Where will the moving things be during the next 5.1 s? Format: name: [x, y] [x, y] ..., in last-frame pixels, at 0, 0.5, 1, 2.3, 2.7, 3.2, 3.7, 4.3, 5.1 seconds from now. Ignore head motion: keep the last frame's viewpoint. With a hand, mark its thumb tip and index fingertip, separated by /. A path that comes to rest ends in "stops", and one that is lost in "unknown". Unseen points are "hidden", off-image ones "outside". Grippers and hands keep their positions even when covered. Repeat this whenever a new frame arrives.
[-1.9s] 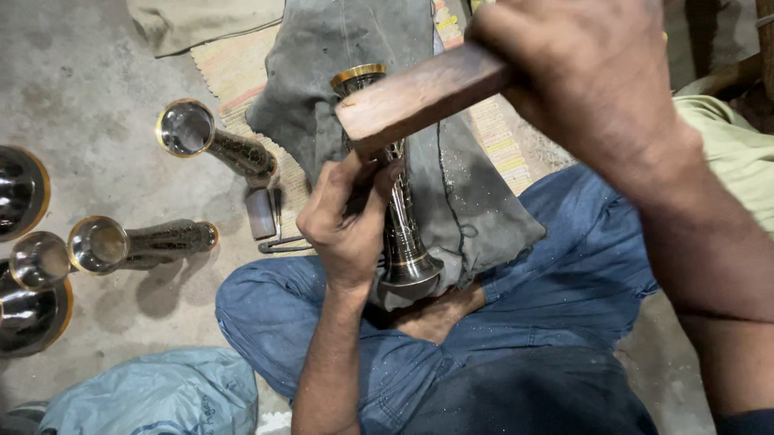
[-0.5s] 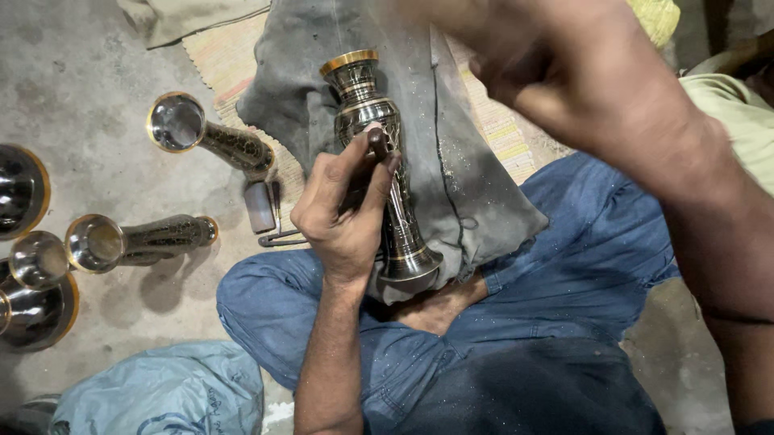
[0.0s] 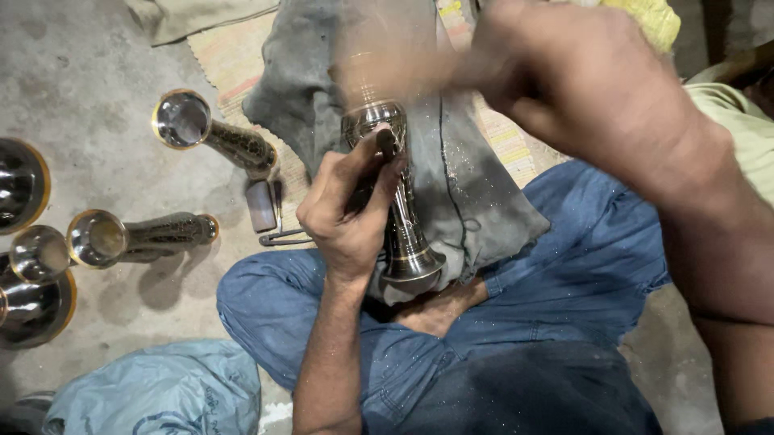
wooden mallet stick: [453, 69] [396, 70] [429, 59] [466, 86] [460, 72] [468, 95] [473, 84] [472, 89] [501, 51]
small metal chisel: [386, 145] [320, 153] [380, 144] hidden [392, 137] stops
left hand: [398, 163]/[374, 139] [346, 159]/[316, 136] [397, 159]/[373, 132] [399, 158]/[382, 136] [401, 162]/[384, 128] [400, 161]/[388, 133] stops
right hand: [487, 87]/[495, 38] [386, 132]/[384, 30] [430, 104]/[434, 44] [474, 97]/[476, 61] [474, 95]/[487, 47] [482, 94]/[493, 63] [489, 92]/[493, 48] [490, 100]/[504, 61] [498, 97]/[504, 70]

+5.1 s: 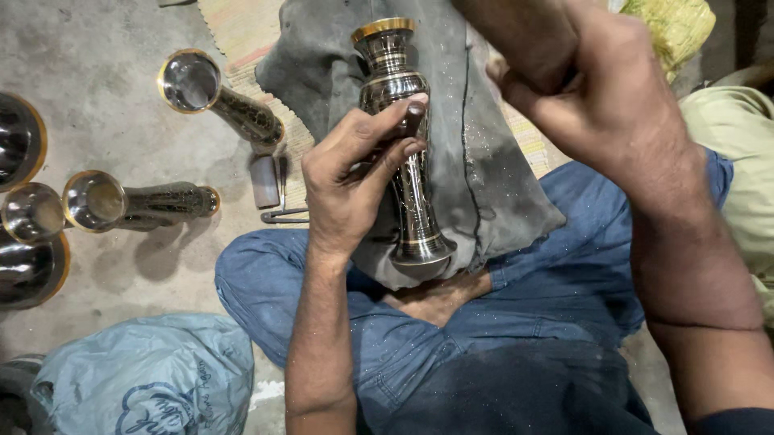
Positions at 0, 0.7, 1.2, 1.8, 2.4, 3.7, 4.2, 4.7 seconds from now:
wooden mallet stick: [530, 34] [484, 78] [506, 85] [522, 52] [520, 76] [436, 84] [450, 53] [433, 111]
small metal chisel: [412, 118] hidden hidden [408, 132] [407, 137] [372, 162] [383, 154] hidden
left hand: [416, 147]/[407, 109] [408, 150]/[406, 112] [408, 154]/[406, 129] [406, 156]/[405, 123] [402, 155]/[403, 127] [385, 179]/[371, 150] stops
right hand: [521, 84]/[532, 54] [522, 67]/[526, 45] [537, 72]/[541, 51] [517, 79]/[529, 38] [525, 77]/[543, 57] [457, 100]/[446, 49] [466, 89]/[478, 69] [468, 114]/[456, 63]

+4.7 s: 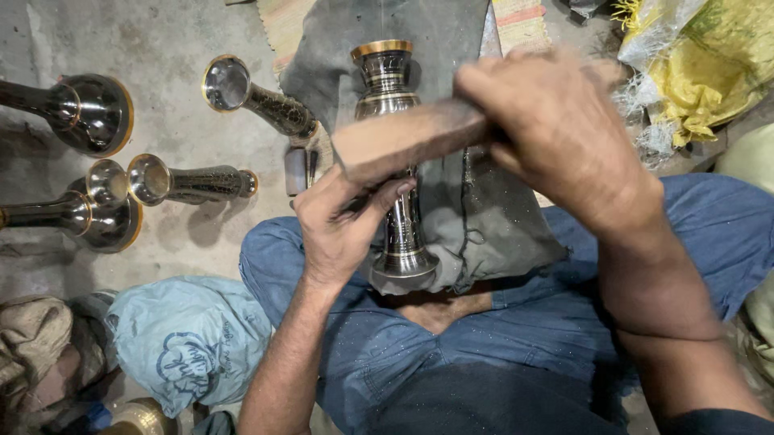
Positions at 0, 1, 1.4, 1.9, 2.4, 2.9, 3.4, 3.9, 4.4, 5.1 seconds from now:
wooden mallet stick: [447, 123] [449, 122] [452, 104] [467, 68] [476, 60] [449, 116] [420, 81] [455, 99] [464, 113] [464, 113]
small metal chisel: hidden hidden [398, 161] [400, 155] [398, 157] [380, 159] [362, 162] [400, 160] hidden hidden
left hand: [400, 186]/[389, 156] [390, 192]/[387, 172] [402, 182]/[389, 158] [401, 179]/[390, 144] [402, 182]/[392, 150] [399, 183]/[391, 150] [375, 174]/[354, 144] [406, 179]/[393, 153] stops
right hand: [485, 127]/[472, 77] [482, 121]/[471, 99] [481, 111]/[468, 67] [472, 107]/[485, 79] [489, 119]/[487, 73] [478, 126]/[475, 87] [407, 150]/[403, 36] [488, 118]/[470, 56] [496, 120]/[487, 69] [490, 114]/[490, 81]

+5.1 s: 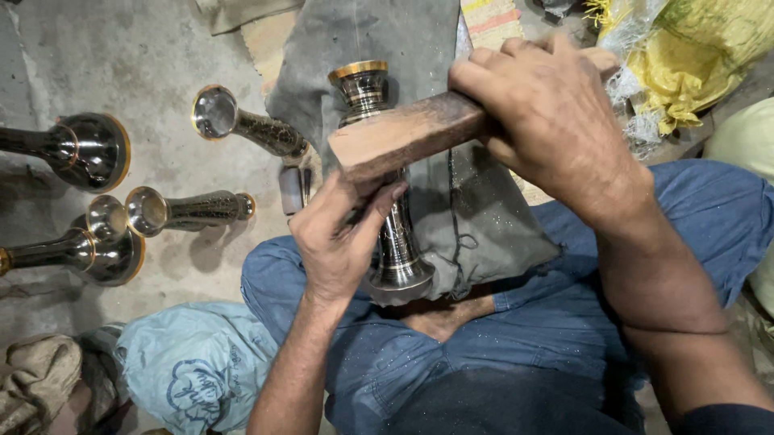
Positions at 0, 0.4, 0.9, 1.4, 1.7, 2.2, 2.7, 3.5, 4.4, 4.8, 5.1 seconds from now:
wooden mallet stick: [447, 121] [471, 63] [510, 51] [442, 124] [447, 120] [450, 77] [442, 68] [449, 78] [442, 78] [441, 96] [435, 111]
small metal chisel: hidden [388, 165] [388, 162] [389, 162] [390, 162] [391, 162] [370, 172] [393, 159] stops
left hand: [396, 191]/[380, 164] [395, 188]/[376, 153] [392, 187]/[375, 152] [395, 187]/[379, 160] [396, 188]/[383, 157] [393, 186]/[379, 152] [377, 189]/[361, 158] [402, 180]/[386, 145] [397, 181]/[382, 147] [399, 184]/[386, 154] [397, 186]/[387, 161]
right hand: [473, 119]/[469, 88] [460, 107]/[475, 74] [455, 103]/[469, 67] [476, 125]/[466, 86] [477, 113]/[473, 84] [478, 102]/[488, 88] [445, 113]/[451, 53] [476, 98]/[475, 51] [451, 112]/[446, 70] [462, 115]/[459, 84] [451, 103]/[456, 86]

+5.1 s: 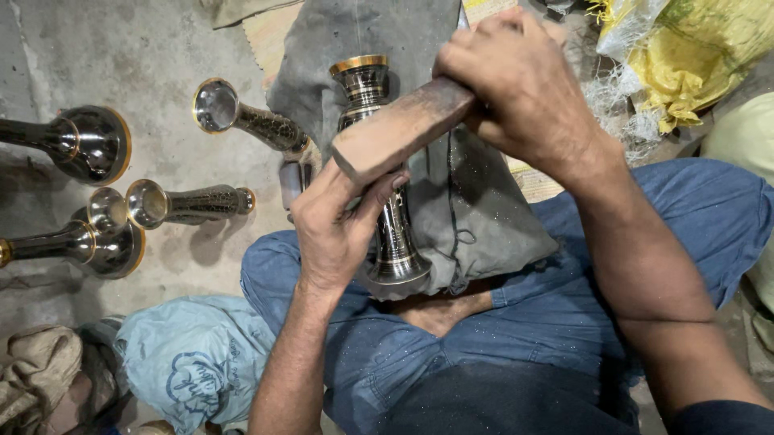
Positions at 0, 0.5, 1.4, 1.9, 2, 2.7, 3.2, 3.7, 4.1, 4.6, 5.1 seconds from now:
wooden mallet stick: [435, 106] [457, 81] [402, 97] [515, 30] [449, 94] [477, 41] [457, 56] [445, 86] [448, 110] [442, 117] [443, 121]
small metal chisel: [396, 155] [397, 156] [379, 162] [382, 161] [381, 161] [383, 159] [384, 158] [387, 157] [390, 167] hidden hidden
left hand: [397, 182]/[387, 157] [395, 182]/[387, 156] [392, 181]/[372, 148] [392, 180]/[373, 147] [391, 179]/[374, 149] [395, 181]/[375, 154] [395, 181]/[372, 145] [396, 181]/[378, 154] [396, 183]/[379, 153] [399, 186]/[383, 158] [396, 190]/[382, 160]
right hand: [452, 99]/[457, 82] [456, 104]/[461, 75] [403, 150]/[395, 53] [460, 74]/[483, 55] [460, 90]/[478, 67] [472, 95]/[473, 75] [456, 95]/[468, 61] [471, 98]/[472, 72] [477, 106]/[466, 72] [472, 118]/[461, 78] [468, 122]/[458, 83]

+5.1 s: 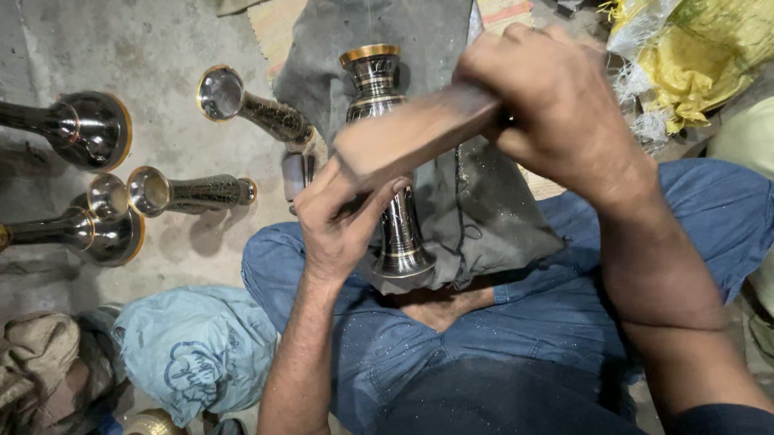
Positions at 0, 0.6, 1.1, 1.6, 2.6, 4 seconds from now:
wooden mallet stick: [450, 116] [442, 126] [439, 123] [404, 76] [440, 119] [453, 85]
small metal chisel: hidden hidden hidden [341, 180] hidden [399, 162]
left hand: [400, 184]/[387, 153] [396, 189]/[388, 163] [387, 192]/[385, 169] [358, 189]/[333, 160] [396, 186]/[384, 156] [399, 188]/[388, 163]
right hand: [475, 117]/[468, 77] [476, 112]/[463, 89] [478, 126]/[462, 86] [397, 143]/[392, 40] [460, 108]/[464, 83] [475, 115]/[459, 86]

